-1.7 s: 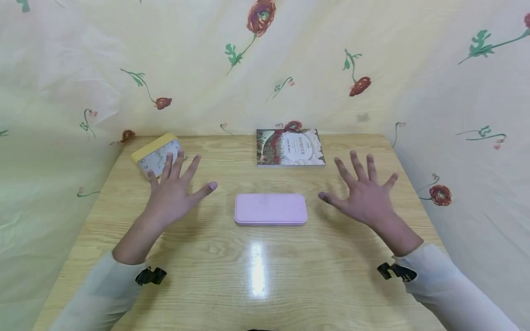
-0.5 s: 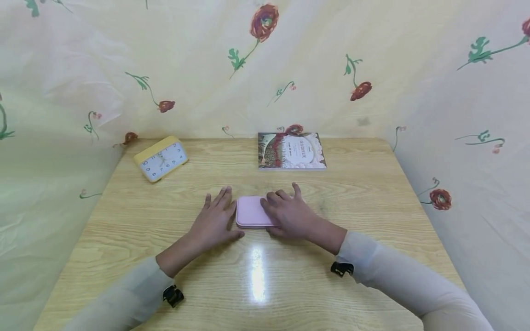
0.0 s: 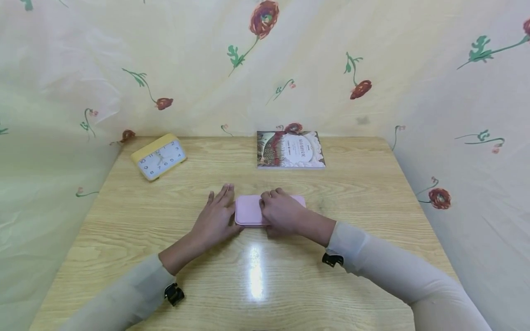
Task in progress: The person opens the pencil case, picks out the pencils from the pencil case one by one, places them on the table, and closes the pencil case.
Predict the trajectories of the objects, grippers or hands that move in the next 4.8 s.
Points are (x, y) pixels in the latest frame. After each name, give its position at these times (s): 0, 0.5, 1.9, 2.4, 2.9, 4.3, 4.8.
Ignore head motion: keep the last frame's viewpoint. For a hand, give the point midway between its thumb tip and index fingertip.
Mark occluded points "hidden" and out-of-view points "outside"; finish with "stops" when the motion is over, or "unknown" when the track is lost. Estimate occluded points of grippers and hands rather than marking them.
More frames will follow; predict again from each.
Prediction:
right hand: (274, 216) (273, 219) (278, 168) (271, 188) unknown

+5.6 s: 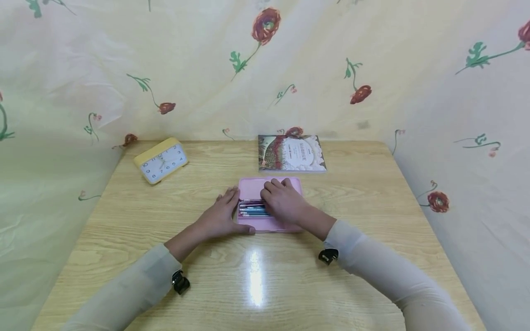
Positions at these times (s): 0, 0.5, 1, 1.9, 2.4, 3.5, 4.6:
maroon striped pencil: (272, 202) (296, 193) (334, 192) (338, 197) stops
right hand: (274, 201) (296, 194) (333, 193) (340, 197) (323, 197) (297, 203) (277, 201)

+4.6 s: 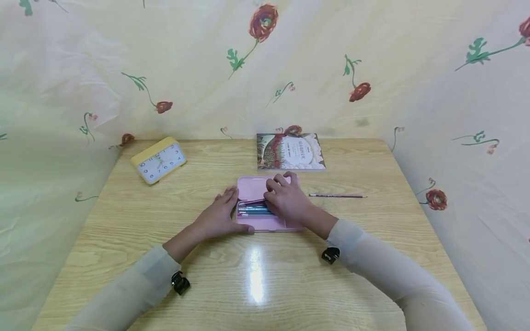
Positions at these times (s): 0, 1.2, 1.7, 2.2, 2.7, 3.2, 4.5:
maroon striped pencil: (268, 200) (335, 196) (340, 199) stops
right hand: (276, 200) (343, 198) (349, 199) (347, 198) (347, 198) (332, 196) (303, 203)

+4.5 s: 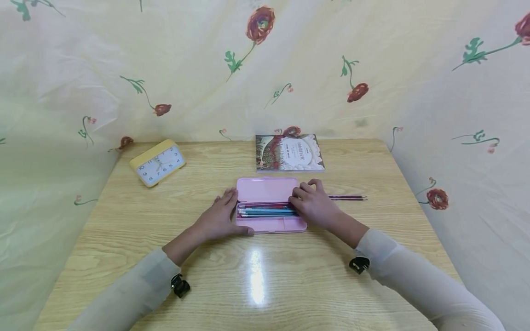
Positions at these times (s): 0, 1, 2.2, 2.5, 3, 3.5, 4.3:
maroon striped pencil: (269, 205) (269, 205) (285, 194) (302, 192) (333, 197) (338, 200) (337, 201)
right hand: (302, 204) (291, 203) (293, 196) (312, 193) (343, 198) (349, 201) (349, 201)

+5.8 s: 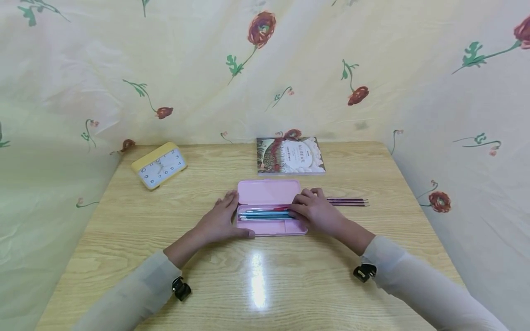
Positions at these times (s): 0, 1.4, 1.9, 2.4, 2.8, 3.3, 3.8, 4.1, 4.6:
light blue pencil: (270, 213) (269, 208) (269, 206) (274, 202) (281, 198) (304, 196) (334, 201) (339, 205) (339, 205)
right hand: (298, 213) (281, 208) (278, 208) (284, 203) (294, 201) (316, 199) (344, 203) (351, 205) (353, 206)

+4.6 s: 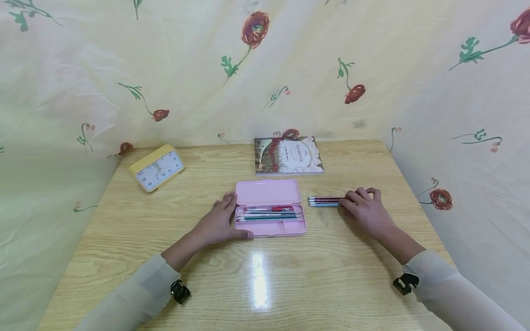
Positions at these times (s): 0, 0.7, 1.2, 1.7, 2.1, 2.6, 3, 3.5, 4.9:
right hand: (351, 206) (349, 206) (321, 204) (300, 216) (298, 219) (298, 219) (298, 220) (292, 219) (279, 210)

